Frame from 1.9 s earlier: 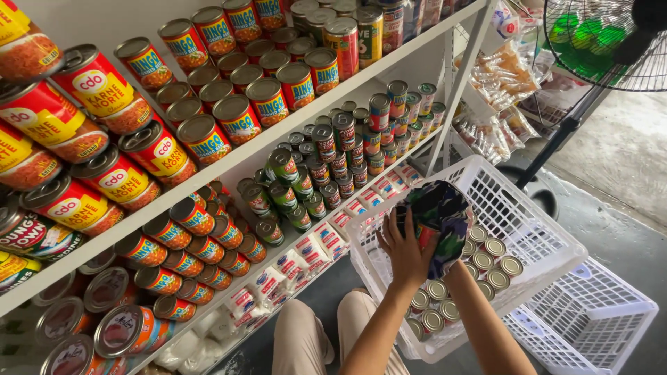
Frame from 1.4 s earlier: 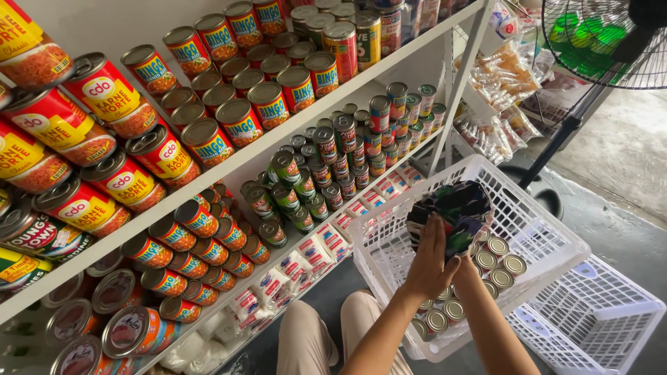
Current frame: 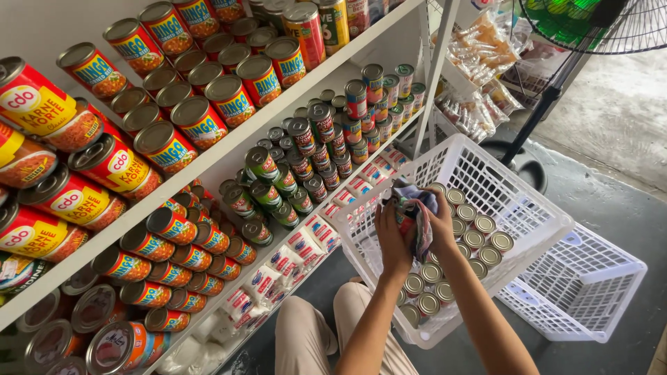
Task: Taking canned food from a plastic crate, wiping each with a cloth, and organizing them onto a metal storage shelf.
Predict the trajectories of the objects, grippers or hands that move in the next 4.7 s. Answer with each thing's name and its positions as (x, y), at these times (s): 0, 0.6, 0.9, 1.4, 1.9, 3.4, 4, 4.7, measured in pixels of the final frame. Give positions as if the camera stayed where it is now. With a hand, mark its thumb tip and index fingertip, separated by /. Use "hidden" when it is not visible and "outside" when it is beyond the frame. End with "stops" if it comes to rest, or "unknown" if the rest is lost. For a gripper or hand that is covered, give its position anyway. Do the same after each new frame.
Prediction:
dark purple patterned cloth: (416, 214) (454, 235) stops
red Bingo corned beef can: (402, 221) (391, 219) (394, 221) (330, 188) (118, 61) hidden hidden (98, 69)
left hand: (416, 224)/(392, 202) (375, 213)/(393, 208) (379, 212)/(395, 207) (324, 189)/(319, 164) (231, 124)/(163, 104) (229, 139)/(183, 112) (225, 137)/(179, 113) (248, 128)/(172, 116)
right hand: (416, 207)/(421, 191) (418, 202)/(417, 191) (408, 211)/(404, 204) (356, 180)/(349, 170) (144, 53)/(132, 39) (126, 98)/(91, 93) (135, 107)/(123, 98) (84, 93)/(82, 68)

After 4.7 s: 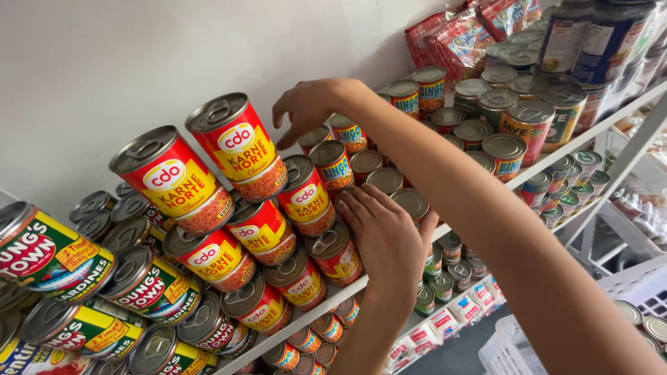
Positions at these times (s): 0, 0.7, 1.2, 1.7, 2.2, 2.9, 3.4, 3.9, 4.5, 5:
dark purple patterned cloth: outside outside outside outside outside (647, 319) (632, 348) (606, 322) (620, 310) (640, 333)
red Bingo corned beef can: hidden hidden hidden (572, 292) (572, 292) (570, 302) hidden hidden (643, 329) (614, 332)
left hand: (435, 209)/(361, 185) (508, 235)/(481, 206) (564, 319)/(560, 313) (554, 326)/(579, 305) (564, 318)/(575, 302) (571, 304)/(552, 275) (538, 291)/(534, 269) (562, 308)/(557, 284) outside/(643, 320) (636, 346)/(572, 282)
right hand: (282, 150)/(278, 123) (537, 282)/(499, 227) (597, 350)/(585, 322) (613, 370)/(598, 337) outside/(592, 356) (623, 317)/(619, 306) (577, 304)/(586, 286) (609, 304)/(594, 287) (593, 320)/(574, 297) (614, 323)/(603, 296)

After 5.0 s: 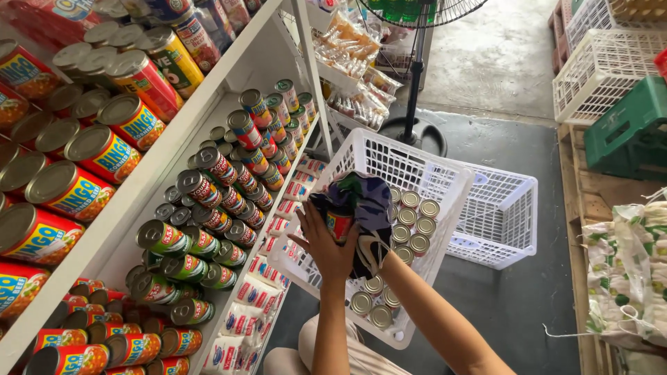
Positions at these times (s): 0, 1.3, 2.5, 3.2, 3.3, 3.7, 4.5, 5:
dark purple patterned cloth: (361, 211) (346, 224) (388, 246) stops
red Bingo corned beef can: (339, 224) hidden (322, 224) (333, 219) (330, 222) (325, 223) outside outside
left hand: (358, 224)/(307, 203) (324, 219)/(326, 205) (298, 224)/(329, 219) (313, 219)/(338, 220) (310, 222)/(338, 223) (305, 228)/(328, 224) (97, 232)/(30, 214) (109, 210)/(36, 213)
right hand: (357, 212)/(346, 196) (343, 207)/(343, 194) (333, 216)/(324, 206) (346, 202)/(343, 201) (341, 208)/(338, 204) (336, 218)/(331, 208) outside outside

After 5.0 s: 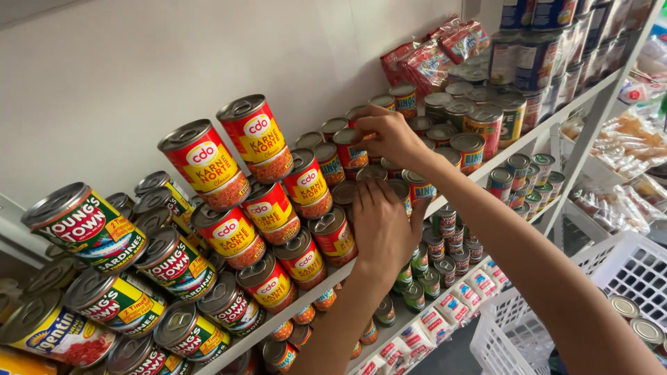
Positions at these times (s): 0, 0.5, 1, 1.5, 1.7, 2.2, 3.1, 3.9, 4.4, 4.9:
dark purple patterned cloth: (558, 361) (558, 361) (558, 361) (558, 361) (558, 361) (569, 367) outside (560, 279) (585, 284) (611, 293)
red Bingo corned beef can: hidden hidden hidden hidden hidden hidden (563, 279) hidden hidden (595, 297)
left hand: (424, 198)/(378, 179) (422, 202)/(375, 180) (474, 220)/(462, 183) (558, 307)/(559, 302) (538, 311)/(556, 294) (540, 302)/(550, 282) (563, 274)/(535, 250) (545, 291)/(533, 268) (632, 321)/(618, 281) (638, 325)/(576, 268)
right hand: (358, 146)/(357, 137) (360, 150)/(353, 137) (496, 211)/(484, 195) (593, 346)/(575, 326) (586, 362)/(566, 335) outside/(553, 345) outside (576, 274)/(555, 261) (604, 291)/(583, 277) (596, 288)/(578, 267)

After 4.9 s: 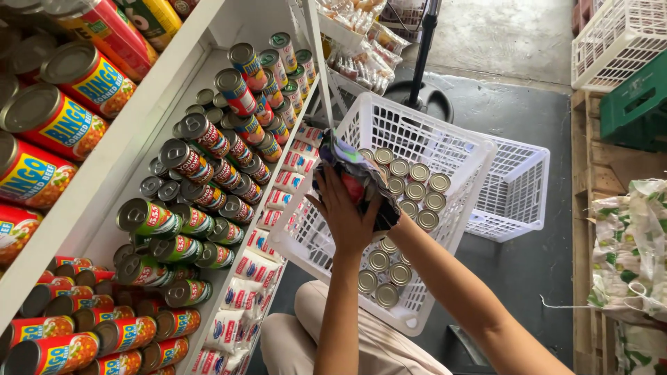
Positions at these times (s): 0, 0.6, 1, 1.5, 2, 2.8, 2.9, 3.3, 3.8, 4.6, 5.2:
dark purple patterned cloth: (360, 177) (357, 190) (353, 184) (379, 170) (357, 234) stops
red Bingo corned beef can: (350, 187) (341, 191) (335, 192) (328, 194) (325, 199) outside outside outside outside outside hidden
left hand: (382, 196)/(330, 167) (369, 202)/(348, 182) (367, 197)/(341, 172) (334, 186)/(325, 186) (310, 201)/(310, 189) outside outside outside outside (282, 135)/(278, 122) (372, 254)/(363, 239)
right hand: (359, 171)/(344, 159) (361, 179)/(352, 178) (358, 170)/(354, 179) (388, 152)/(386, 154) (344, 187)/(337, 172) outside outside outside outside (354, 186)/(335, 181) (388, 205)/(361, 182)

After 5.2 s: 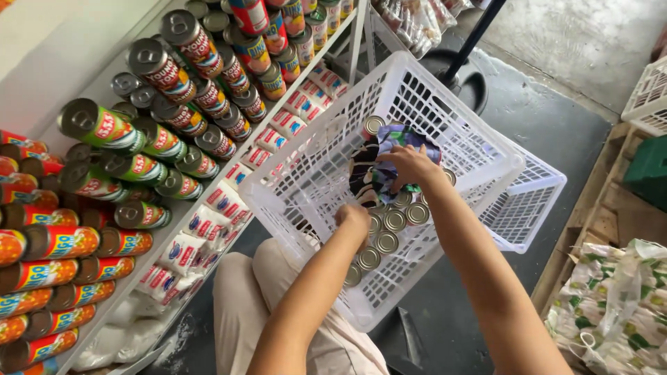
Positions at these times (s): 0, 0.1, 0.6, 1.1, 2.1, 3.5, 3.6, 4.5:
dark purple patterned cloth: (391, 164) (391, 164) (396, 160) (402, 120) (359, 119) (379, 114) (380, 114) (391, 110)
red Bingo corned beef can: hidden hidden hidden (369, 137) hidden (377, 133) (379, 137) (395, 141)
left hand: (362, 239)/(358, 220) (356, 237)/(353, 224) (352, 220)/(350, 213) (380, 145)/(356, 126) (348, 121)/(346, 107) (407, 158)/(355, 104) (414, 159)/(355, 104) (415, 162)/(391, 109)
right hand: (397, 195)/(376, 160) (396, 192)/(375, 158) (392, 171)/(379, 156) (410, 102)/(412, 99) (376, 104)/(370, 89) (410, 108)/(379, 95) (411, 109)/(380, 95) (405, 115)/(385, 103)

